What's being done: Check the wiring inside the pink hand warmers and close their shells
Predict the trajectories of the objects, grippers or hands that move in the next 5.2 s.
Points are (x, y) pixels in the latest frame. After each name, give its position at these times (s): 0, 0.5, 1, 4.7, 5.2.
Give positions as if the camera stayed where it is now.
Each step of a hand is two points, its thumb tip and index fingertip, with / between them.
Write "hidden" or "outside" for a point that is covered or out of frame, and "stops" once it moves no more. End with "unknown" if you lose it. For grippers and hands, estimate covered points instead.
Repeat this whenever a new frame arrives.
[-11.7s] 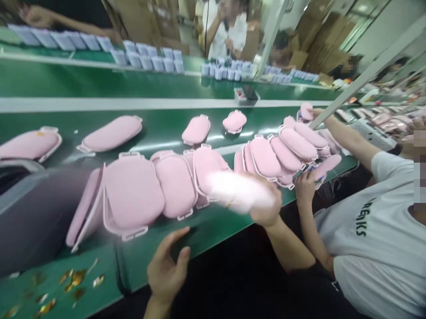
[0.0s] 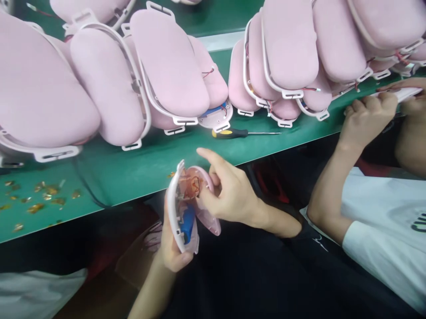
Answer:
pink hand warmer with white shell: (188, 208) (186, 207) (183, 210) (158, 230) (138, 232)
right hand: (204, 184)/(192, 151) (196, 186)/(188, 188) (194, 187)/(183, 176) (145, 255)/(162, 221) (116, 252)/(126, 216)

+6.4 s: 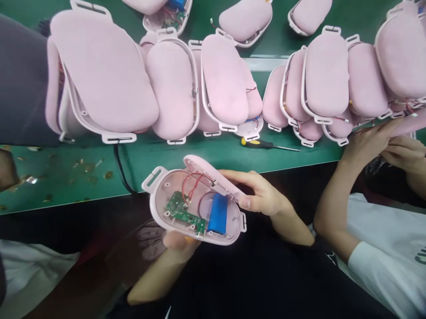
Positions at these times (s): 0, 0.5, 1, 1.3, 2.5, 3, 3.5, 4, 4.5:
pink hand warmer with white shell: (197, 206) (201, 205) (205, 203) (207, 201) (178, 211) (217, 171) (223, 208) (216, 180) (203, 169)
left hand: (166, 243)/(199, 173) (166, 236)/(191, 179) (183, 231)/(195, 175) (198, 223)/(199, 175) unknown
right hand: (237, 206)/(210, 173) (230, 214)/(205, 174) (227, 225)/(206, 180) (223, 223)/(206, 182) (223, 211)/(211, 173) (224, 178)/(218, 168) (239, 203)/(230, 178) (218, 192)/(212, 185) (211, 177)/(204, 169)

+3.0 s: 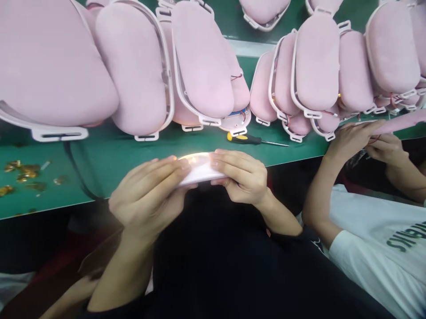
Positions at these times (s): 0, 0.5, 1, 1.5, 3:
pink hand warmer with white shell: (200, 170) (206, 214) (195, 182) (182, 168) (191, 158)
right hand: (208, 178)/(202, 167) (225, 207)/(214, 178) (198, 198)/(191, 190) (192, 178)/(184, 169) (194, 169)/(194, 147)

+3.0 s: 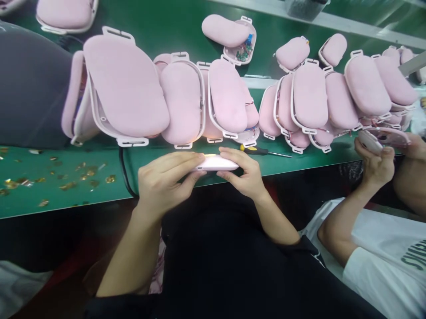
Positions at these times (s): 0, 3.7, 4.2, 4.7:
pink hand warmer with white shell: (214, 163) (195, 173) (211, 186) (191, 192)
left hand: (202, 167)/(206, 160) (70, 172)/(70, 151) (200, 205)/(186, 170) (198, 194)/(194, 184)

